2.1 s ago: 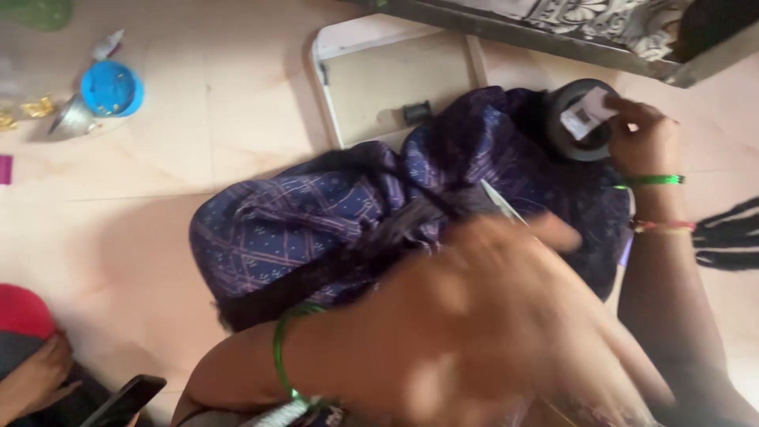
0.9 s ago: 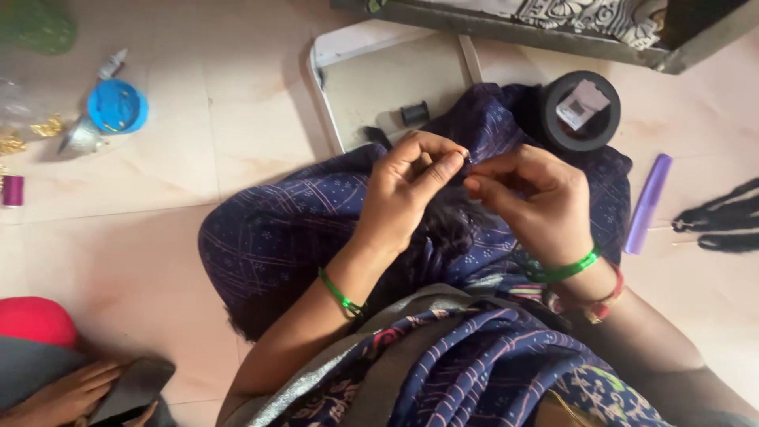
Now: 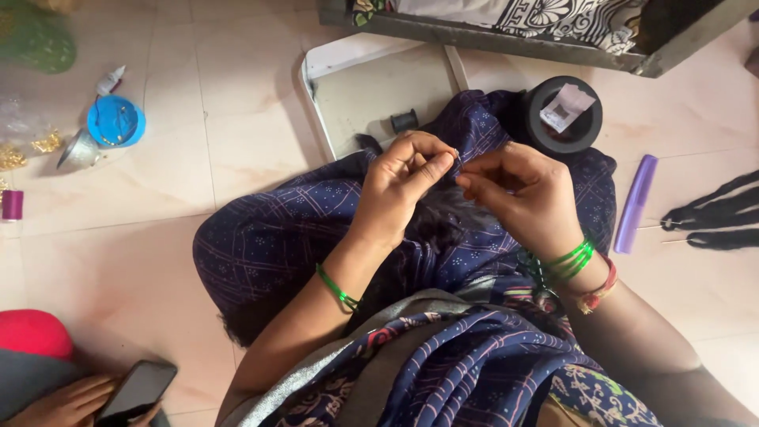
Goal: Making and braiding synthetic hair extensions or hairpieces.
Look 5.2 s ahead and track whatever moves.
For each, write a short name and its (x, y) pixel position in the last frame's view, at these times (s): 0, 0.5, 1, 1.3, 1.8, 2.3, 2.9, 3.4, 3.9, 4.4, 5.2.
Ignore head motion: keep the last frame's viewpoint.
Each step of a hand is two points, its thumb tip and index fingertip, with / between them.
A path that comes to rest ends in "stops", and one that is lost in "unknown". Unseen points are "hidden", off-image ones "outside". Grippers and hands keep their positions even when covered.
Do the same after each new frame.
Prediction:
sewing needle: hidden (456, 172) (460, 197) (463, 199) (462, 195) (487, 171) (457, 185) (431, 176) (427, 159) hidden hidden
thin black hair lock with twisted tip: (370, 145) (370, 142) (370, 145) (369, 143) (374, 140) (503, 149) (428, 177) (307, 139) (338, 146) (357, 163) (359, 105)
left hand: (447, 160)/(449, 155) (445, 162)/(447, 158) (445, 173)/(444, 168) (450, 185)/(450, 179) (456, 177)/(456, 169) (494, 184)/(493, 179) (436, 183)/(437, 170) (373, 161)/(369, 157) (413, 168)/(408, 164) (347, 130)/(327, 90) (400, 8)/(415, 22)
right hand: (463, 183)/(469, 172) (458, 184)/(463, 171) (464, 177)/(468, 163) (465, 177)/(464, 163) (473, 161)/(465, 144) (654, 33)/(654, 35) (468, 167)/(469, 159) (445, 150)/(446, 156) (427, 167)/(426, 172) (417, 215)/(417, 213) (401, 161)/(397, 169)

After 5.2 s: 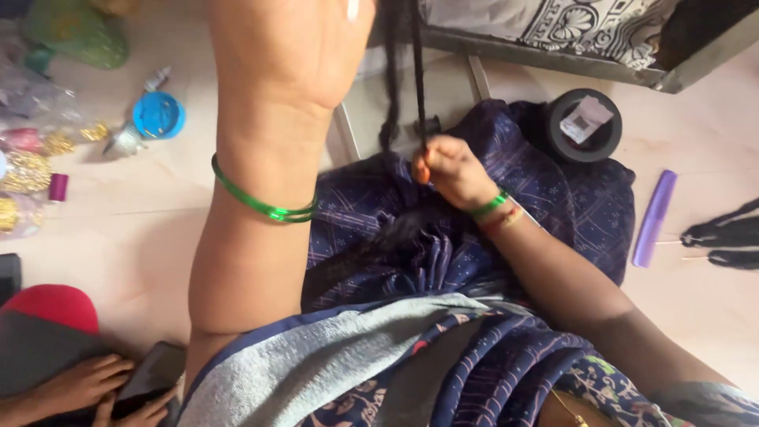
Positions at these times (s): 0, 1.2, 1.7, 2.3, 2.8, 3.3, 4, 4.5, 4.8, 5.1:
thin black hair lock with twisted tip: (419, 77) (544, 29) (757, 174) outside (740, 205) stops
thick black synthetic hair bundle: (374, 243) (374, 243) (374, 243) (374, 243) (374, 243) (418, 180) (398, 147) (425, 123) (470, 83) (451, 113)
left hand: outside/(478, 4) (505, 54)/(493, 95) (415, 140)/(419, 148) (389, 129)/(389, 126) (343, 131)/(346, 129) (414, 216)/(411, 160) (421, 109)/(418, 128) (405, 117)/(377, 105) (449, 53)/(433, 50) (419, 155)/(421, 103)

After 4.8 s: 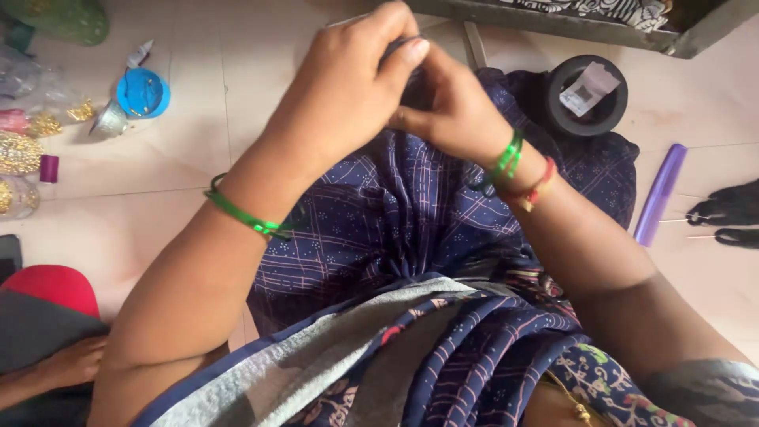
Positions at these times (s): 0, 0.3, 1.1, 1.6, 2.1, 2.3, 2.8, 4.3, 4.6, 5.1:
thick black synthetic hair bundle: (409, 89) (405, 119) (417, 115) (401, 115) (434, 108) (436, 104) (390, 113) (388, 115) (366, 142) (390, 120)
left hand: (416, 44)/(400, 41) (394, 152)/(397, 96) (406, 109)/(391, 104) (340, 50)/(330, 21) (386, 106)/(381, 95) (390, 96)/(383, 87) (359, 64)/(342, 37) (383, 81)/(379, 81) (353, 110)/(353, 111) (354, 102)/(344, 102)
right hand: (389, 119)/(392, 58) (462, 105)/(454, 133) (444, 103)/(434, 84) (463, 98)/(463, 89) (572, 53)/(573, 43) (564, 73)/(569, 60) (460, 111)/(461, 107) (494, 90)/(499, 75) (447, 121)/(446, 119) (553, 126)/(547, 133)

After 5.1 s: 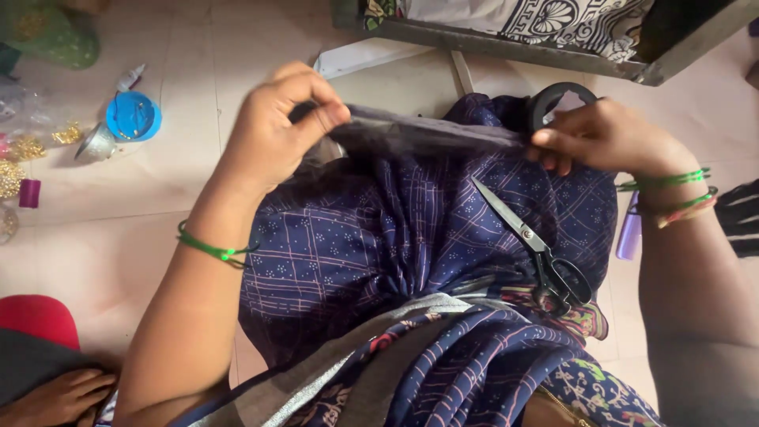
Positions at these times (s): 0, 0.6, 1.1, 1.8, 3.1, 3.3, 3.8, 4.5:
thick black synthetic hair bundle: (385, 136) (361, 127) (380, 153) (371, 184) (335, 186) (346, 174) (368, 148) (419, 129)
left hand: (351, 120)/(341, 119) (321, 88)/(306, 90) (397, 133)/(389, 134) (364, 159)/(366, 176) (329, 148)/(325, 169) (336, 163)/(332, 182) (368, 144)/(369, 157) (400, 112)/(397, 113)
right hand: (541, 141)/(535, 148) (519, 150)/(515, 93) (416, 133)/(412, 117) (489, 90)/(492, 92) (512, 129)/(509, 129) (504, 124)/(505, 128) (533, 125)/(541, 122) (455, 124)/(456, 84)

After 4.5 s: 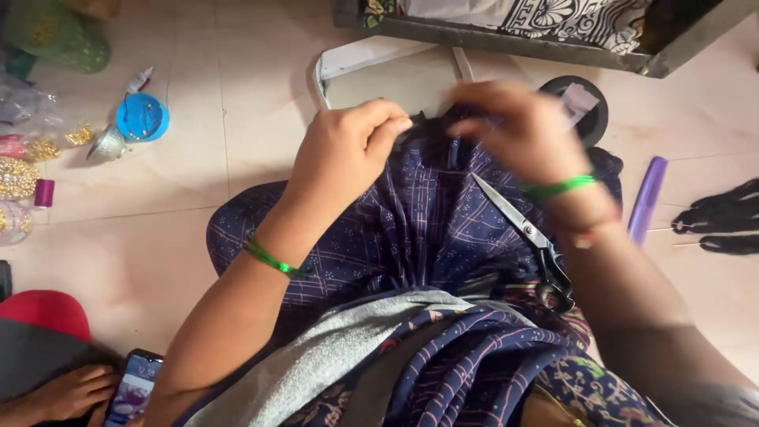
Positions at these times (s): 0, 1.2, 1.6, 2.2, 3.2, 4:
thick black synthetic hair bundle: (421, 136) (378, 156) (562, 52) (699, 59) (316, 227) (342, 206)
thin black hair lock: hidden (355, 81) (285, 79) (258, 60) (176, 229) (365, 112)
left hand: (402, 120)/(399, 121) (327, 36)/(336, 60) (231, 62)/(242, 74) (230, 57)/(236, 64) (149, 183)/(144, 188) (265, 107)/(270, 114)
right hand: (457, 132)/(459, 93) (410, 123)/(397, 130) (711, 35)/(698, 52) (729, 54)/(701, 69) (406, 186)/(420, 207) (494, 114)/(487, 123)

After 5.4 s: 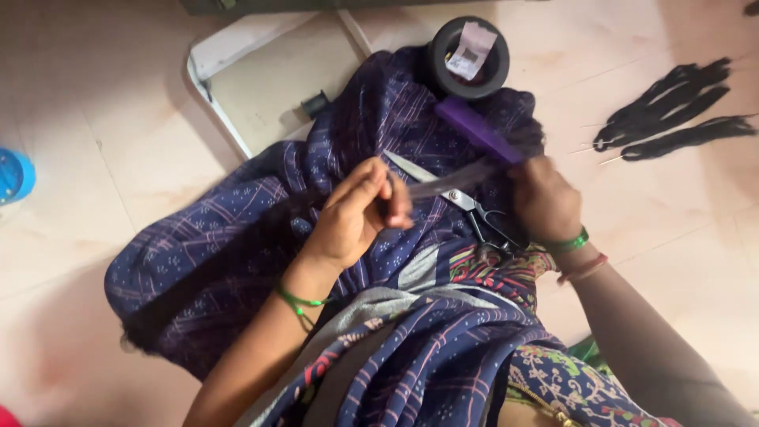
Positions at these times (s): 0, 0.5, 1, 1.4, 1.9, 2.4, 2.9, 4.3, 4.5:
purple comb: (480, 132) (478, 122) (495, 120) (468, 137) (552, 88) (534, 97) (559, 97) (522, 143) (522, 143)
thin black hair lock: (433, 187) (402, 192) (402, 199) (388, 189) (394, 182) (396, 178) (391, 186) (174, 253) (186, 249)
left hand: (375, 169)/(380, 192) (343, 180)/(339, 204) (346, 178)/(341, 201) (318, 167)/(313, 192) (319, 172)/(314, 198) (308, 168)/(303, 193) (308, 178)/(303, 203) outside (29, 303)/(55, 309)
right hand: (536, 169)/(534, 163) (529, 155)/(532, 155) (517, 141)/(524, 137) (532, 164)/(525, 159) (572, 146)/(572, 141) (559, 143)/(558, 138) (558, 158)/(565, 148) (306, 189)/(308, 194) (307, 180)/(308, 185)

